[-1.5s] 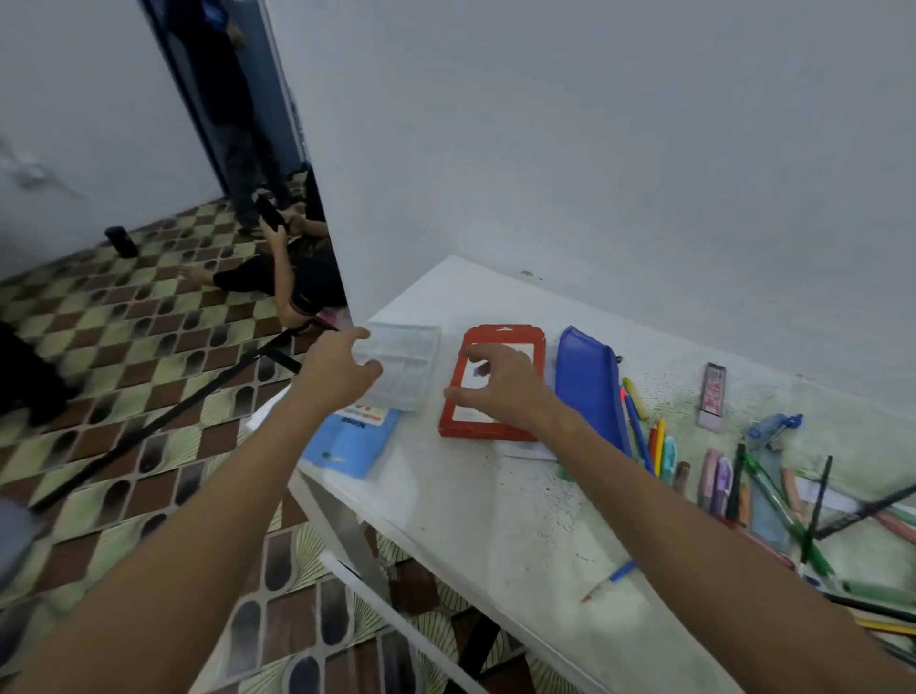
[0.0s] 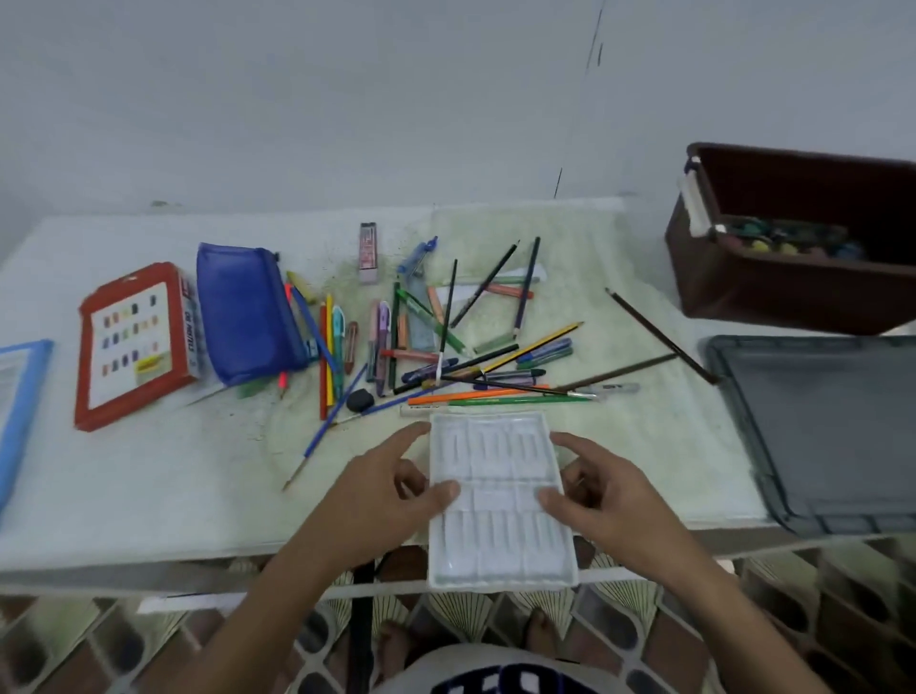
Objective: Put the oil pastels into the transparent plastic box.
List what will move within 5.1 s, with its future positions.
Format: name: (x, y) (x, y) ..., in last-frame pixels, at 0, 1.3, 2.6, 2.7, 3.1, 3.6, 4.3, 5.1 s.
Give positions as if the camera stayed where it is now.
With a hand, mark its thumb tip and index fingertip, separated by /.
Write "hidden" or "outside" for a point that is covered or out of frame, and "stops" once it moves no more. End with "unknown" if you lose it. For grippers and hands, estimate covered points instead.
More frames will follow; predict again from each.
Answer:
clear plastic pastel tray: (498, 498) (484, 453) stops
white oil pastel: hidden (405, 385) (425, 429) (428, 429) (431, 418) stops
purple oil pastel: (515, 381) (504, 357) (457, 408) (454, 407) (441, 417) stops
left hand: (459, 479)/(441, 411) (409, 380)/(404, 369) (434, 433)/(427, 425) (439, 434)/(429, 427) (428, 407)/(432, 398) (440, 413)/(441, 377) (444, 412)/(441, 379) (359, 340)/(341, 348)
right hand: (541, 494)/(542, 434) (516, 360)/(520, 367) (456, 416)/(467, 423) (444, 411)/(459, 420) (446, 408)/(435, 390) (437, 428)/(436, 381) (441, 421)/(430, 396) (405, 348)/(413, 351)

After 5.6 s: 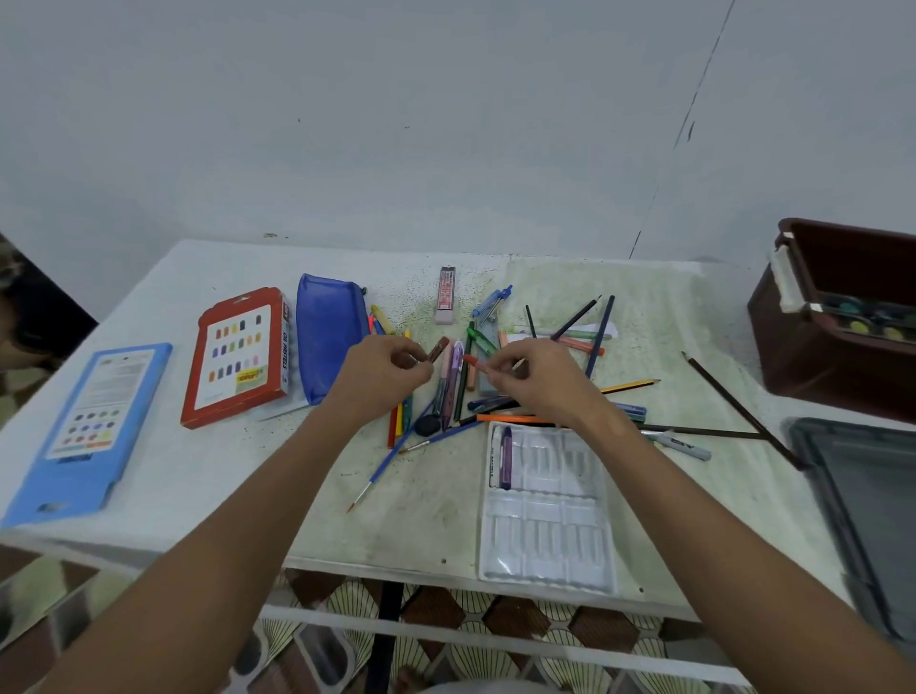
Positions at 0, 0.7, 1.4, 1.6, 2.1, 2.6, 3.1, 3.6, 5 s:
brown oil pastel: (435, 352) (513, 457) (518, 461) stops
red oil pastel: (481, 366) (538, 455) (533, 463) stops
yellow oil pastel: (381, 319) (381, 319) (381, 319) (381, 319) (381, 319) (381, 319) (381, 325) (387, 318) (546, 455)
orange oil pastel: (474, 371) (474, 371) (474, 371) (474, 371) (474, 371) (474, 371) (474, 371) (472, 367) (561, 456)
left hand: (429, 362)/(428, 359) (526, 430)/(513, 419) (527, 457)/(536, 422) (530, 461)/(533, 421) (530, 462)/(540, 433) (514, 444)/(518, 410) (394, 327)/(381, 316) (396, 332)/(375, 341) (557, 470)/(551, 466)
right hand: (487, 370)/(485, 371) (530, 453)/(538, 442) (531, 478)/(525, 459) (537, 475)/(528, 460) (532, 473)/(518, 450) (531, 462)/(519, 445) (478, 369)/(487, 353) (466, 384)/(478, 386) (556, 464)/(560, 473)

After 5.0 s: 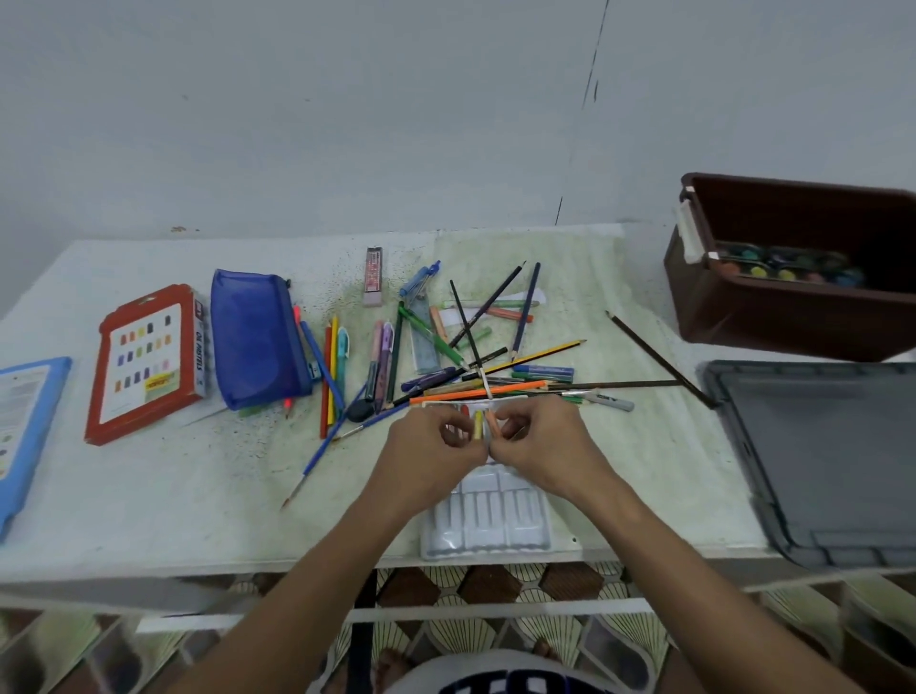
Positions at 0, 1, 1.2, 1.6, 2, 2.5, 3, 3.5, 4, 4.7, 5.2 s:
peach oil pastel: (438, 323) (438, 323) (438, 323) (438, 323) (438, 323) (439, 329) (441, 311) (490, 404) (497, 423) (502, 435) (502, 438)
light green oil pastel: (475, 338) (475, 338) (475, 338) (475, 338) (475, 338) (479, 337) (485, 331) (515, 407) (513, 423) (513, 434) (514, 433)
left hand: (487, 438)/(482, 435) (485, 438)/(498, 407) (487, 439)/(498, 406) (485, 438)/(483, 402) (445, 353)/(449, 340) (423, 319)/(447, 322) (439, 313)/(434, 313) (495, 415)/(487, 396) (504, 417)/(500, 411) (507, 422)/(508, 407) (510, 425)/(508, 411)
right hand: (486, 432)/(490, 440) (484, 437)/(471, 403) (485, 438)/(471, 396) (488, 439)/(478, 404) (499, 369)/(495, 351) (479, 348)/(476, 331) (493, 335)/(490, 330) (516, 418)/(520, 415) (509, 420)/(509, 421) (514, 430)/(504, 401) (518, 431)/(504, 403)

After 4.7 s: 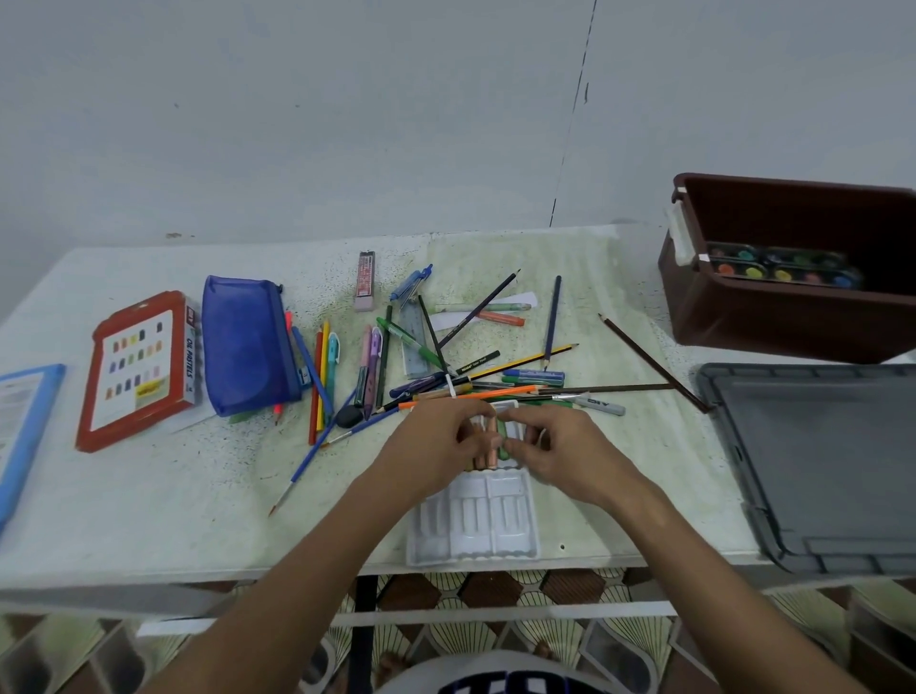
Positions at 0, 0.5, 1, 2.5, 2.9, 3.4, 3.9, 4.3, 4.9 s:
sky blue oil pastel: (404, 288) (404, 288) (404, 288) (385, 318) (421, 483) (416, 518) stops
red-orange oil pastel: (501, 318) (501, 318) (501, 318) (505, 353) (516, 417) (509, 429) (514, 438) stops
left hand: (496, 428)/(497, 412) (498, 431)/(497, 416) (503, 442)/(495, 413) (392, 325)/(395, 326) (429, 451)/(421, 436) (435, 491)/(426, 465) (426, 515)/(426, 479) (431, 524)/(427, 489) (432, 382)/(431, 372)
right hand: (503, 436)/(494, 406) (507, 437)/(493, 408) (508, 444)/(500, 419) (511, 365)/(515, 372) (522, 426)/(522, 434) (510, 438)/(516, 444) (514, 432)/(506, 404) (514, 434)/(506, 405) (550, 370)/(547, 359)

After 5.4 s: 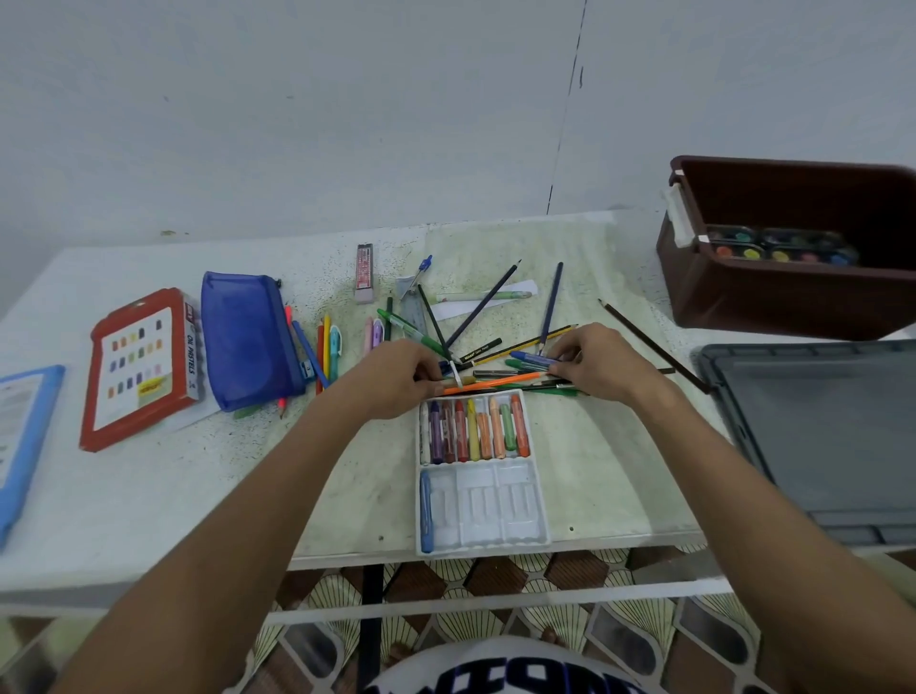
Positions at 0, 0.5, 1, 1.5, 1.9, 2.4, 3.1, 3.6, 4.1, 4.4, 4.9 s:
ochre oil pastel: (444, 382) (421, 390) (425, 499) (426, 531) (429, 527) stops
dark blue oil pastel: (535, 359) (537, 371) (449, 494) (436, 514) (437, 524) stops
violet oil pastel: hidden hidden (425, 377) (425, 377) (425, 377) (425, 377) (425, 377) (424, 376) (375, 363) (416, 450) (464, 506)
dark green oil pastel: (527, 366) (527, 366) (527, 366) (527, 366) (527, 366) (527, 366) (517, 367) (529, 366) (522, 358) (486, 447) (483, 494)
left hand: (443, 384)/(438, 380) (417, 396)/(412, 395) (435, 510)/(430, 477) (446, 530)/(448, 494) (448, 529)/(449, 479) (449, 533)/(451, 470) (381, 376)/(388, 364) (404, 377)/(407, 371) (369, 373)/(365, 368) (419, 462)/(417, 452) (475, 519)/(471, 504)
right hand: (550, 367)/(545, 363) (552, 385)/(556, 386) (464, 501)/(466, 491) (454, 518)/(430, 471) (449, 519)/(427, 461) (446, 519)/(432, 454) (518, 373)/(513, 354) (543, 376)/(539, 360) (526, 375)/(530, 361) (489, 475)/(489, 446) (480, 514)/(484, 479)

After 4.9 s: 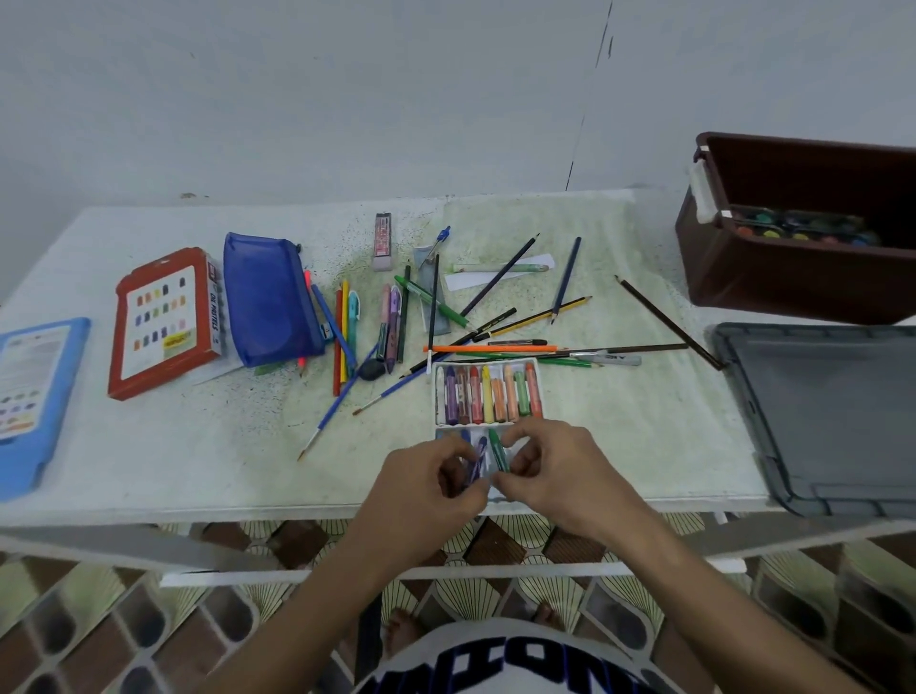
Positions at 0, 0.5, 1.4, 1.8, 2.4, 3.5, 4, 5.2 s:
gray oil pastel: (382, 341) (382, 341) (382, 341) (382, 341) (384, 336) (380, 330) (418, 377) (502, 469)
black oil pastel: (518, 342) (518, 342) (518, 342) (518, 342) (518, 343) (539, 319) (528, 402) (516, 469)
left hand: (488, 474)/(485, 461) (490, 476)/(491, 443) (496, 480)/(496, 425) (481, 450)/(479, 419) (396, 337)/(378, 349) (376, 334)/(370, 346) (433, 385)/(428, 368) (510, 454)/(509, 423)
right hand: (493, 471)/(497, 440) (488, 488)/(482, 433) (490, 480)/(479, 426) (498, 461)/(490, 419) (533, 346)/(532, 337) (536, 313)/(539, 307) (517, 393)/(514, 380) (513, 484)/(500, 451)

